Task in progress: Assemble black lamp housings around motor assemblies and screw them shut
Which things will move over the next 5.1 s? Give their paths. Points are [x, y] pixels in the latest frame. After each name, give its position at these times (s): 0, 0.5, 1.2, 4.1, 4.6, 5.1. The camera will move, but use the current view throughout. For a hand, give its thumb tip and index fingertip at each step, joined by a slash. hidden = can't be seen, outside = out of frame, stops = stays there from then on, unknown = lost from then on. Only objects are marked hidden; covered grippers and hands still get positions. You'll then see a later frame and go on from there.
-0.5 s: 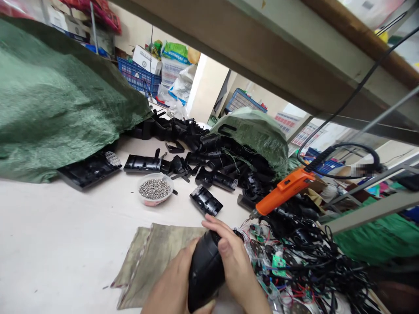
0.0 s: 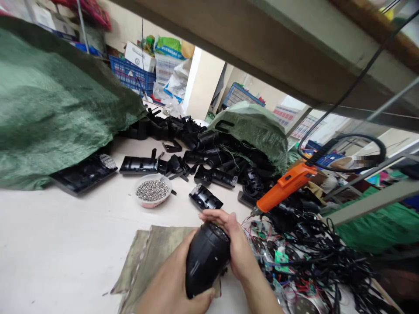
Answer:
black lamp housing with motor and cord: [207, 260] [212, 275] [212, 275] [172, 253] [185, 256] [178, 257]
black housing cover half: [207, 260] [211, 276] [211, 274] [215, 229] [204, 224] [204, 224]
left hand: [200, 287]/[202, 229] [207, 270]/[205, 251] [207, 304]/[203, 241] [155, 227]/[176, 228] unknown
right hand: [234, 211]/[205, 214] [246, 218]/[215, 232] [214, 228]/[202, 238] [210, 242]/[221, 212] [200, 248]/[194, 246] [199, 244]/[191, 246]

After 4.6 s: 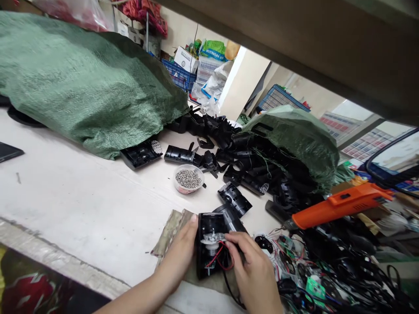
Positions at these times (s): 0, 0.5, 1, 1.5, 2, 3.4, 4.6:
black lamp housing with motor and cord: [213, 244] [206, 242] stops
right hand: [229, 242]/[222, 238] [228, 238]/[219, 238] [219, 241]/[218, 247] [225, 240]/[219, 241] [221, 241]/[217, 242] [228, 279]/[223, 267] [219, 241]/[214, 245]

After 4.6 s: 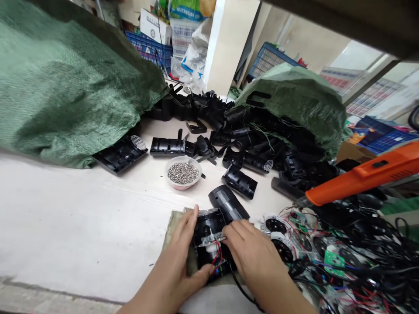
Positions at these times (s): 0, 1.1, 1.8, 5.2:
black lamp housing with motor and cord: [211, 243] [212, 244] [212, 243] [223, 260]
black housing cover half: [228, 204] [228, 204] [229, 207] [222, 258]
left hand: [201, 257]/[196, 207] [205, 255]/[194, 209] [206, 254]/[193, 209] [229, 234]/[211, 211]
right hand: [228, 236]/[224, 243] [245, 243]/[233, 237] [233, 228]/[239, 204] unknown

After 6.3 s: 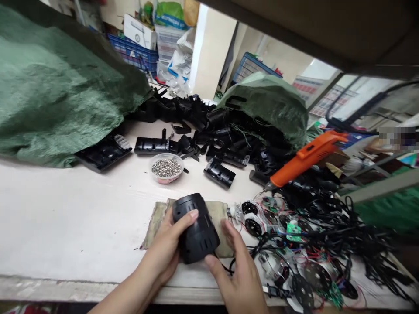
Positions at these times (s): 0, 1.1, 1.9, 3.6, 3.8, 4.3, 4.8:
black lamp housing with motor and cord: [194, 230] [204, 228] [195, 219] [198, 227] stops
black housing cover half: [196, 227] [205, 233] [195, 214] [198, 224] stops
left hand: [198, 208]/[192, 201] [211, 226]/[194, 192] [194, 211]/[195, 210] [168, 168]/[163, 175] [168, 163]/[166, 169] [180, 208]/[182, 214] [180, 212]/[186, 214]
right hand: [213, 254]/[226, 224] [222, 250]/[211, 221] [227, 241]/[220, 247] [167, 165]/[172, 161] [173, 159]/[177, 158] [214, 205]/[211, 209] [223, 222]/[207, 207]

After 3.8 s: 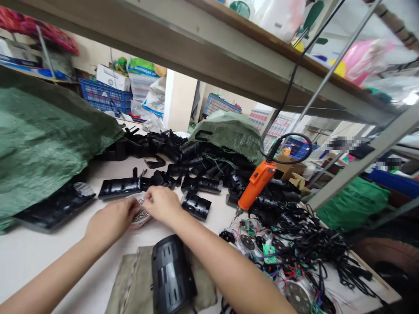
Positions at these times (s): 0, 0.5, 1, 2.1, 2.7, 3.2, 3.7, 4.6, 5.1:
black lamp housing with motor and cord: [173, 276] [176, 275] [178, 275] [176, 275] [176, 276] [176, 276] [177, 272] [179, 284] [189, 280]
black housing cover half: [173, 272] [176, 272] [178, 273] [176, 272] [176, 272] [176, 271] [177, 268] [179, 281] [189, 278]
orange electric screwdriver: [257, 184] [257, 184] [257, 184] [257, 184] [257, 184] [257, 184] [257, 184] [257, 184] [283, 206]
left hand: [142, 204]/[139, 211] [153, 256]/[155, 262] [153, 261]/[160, 262] [141, 210]/[136, 213] unknown
right hand: [147, 199]/[151, 197] [191, 243]/[187, 249] [202, 261]/[183, 247] [141, 208]/[145, 200] unknown

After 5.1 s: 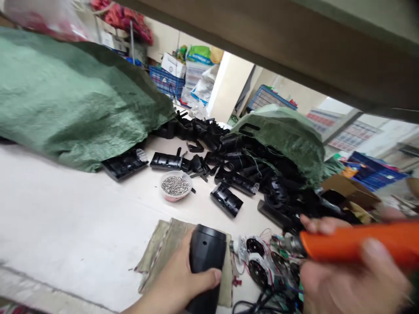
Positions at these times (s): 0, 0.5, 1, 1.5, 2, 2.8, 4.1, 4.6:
black lamp housing with motor and cord: [206, 267] [214, 258] [212, 250] [204, 267] [201, 263] [201, 260] [206, 257] [208, 261]
black housing cover half: [206, 265] [214, 256] [212, 249] [204, 265] [201, 261] [201, 258] [206, 255] [208, 259]
orange electric screwdriver: [363, 244] [296, 265] [265, 241] [316, 262] [326, 268] [317, 307] hidden [315, 275]
left hand: [215, 271]/[205, 229] [216, 282]/[210, 233] [213, 271]/[207, 236] [213, 260]/[206, 229] [211, 255]/[203, 228] [210, 248]/[198, 223] [211, 251]/[196, 222] [206, 253]/[192, 226]
right hand: [353, 233]/[354, 206] [293, 247]/[281, 233] [276, 266]/[239, 221] [314, 277]/[276, 225] [307, 274]/[273, 237] outside/[285, 270] unknown

